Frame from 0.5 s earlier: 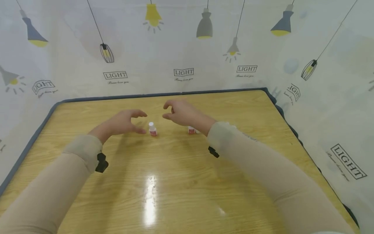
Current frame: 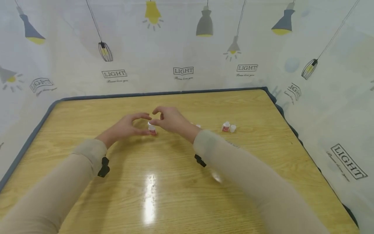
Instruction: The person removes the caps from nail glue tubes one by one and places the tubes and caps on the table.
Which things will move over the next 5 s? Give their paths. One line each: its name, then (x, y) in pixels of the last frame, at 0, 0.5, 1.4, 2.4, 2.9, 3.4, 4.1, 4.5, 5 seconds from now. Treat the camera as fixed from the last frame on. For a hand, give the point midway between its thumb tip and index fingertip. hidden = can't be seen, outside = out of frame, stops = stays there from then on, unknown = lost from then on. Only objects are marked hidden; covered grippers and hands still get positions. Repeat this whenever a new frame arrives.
left hand: (153, 125) (156, 133) stops
right hand: (154, 118) (151, 125) stops

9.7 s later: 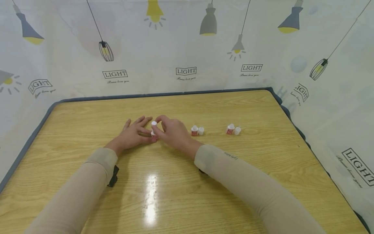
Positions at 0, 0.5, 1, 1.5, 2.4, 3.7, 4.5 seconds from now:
white nail glue cap with brush: (154, 124) (157, 123) (157, 120) (155, 122) (163, 123) (163, 136) (164, 136)
right hand: (157, 124) (158, 124) (159, 121) (158, 122) (164, 123) (164, 137) (181, 126)

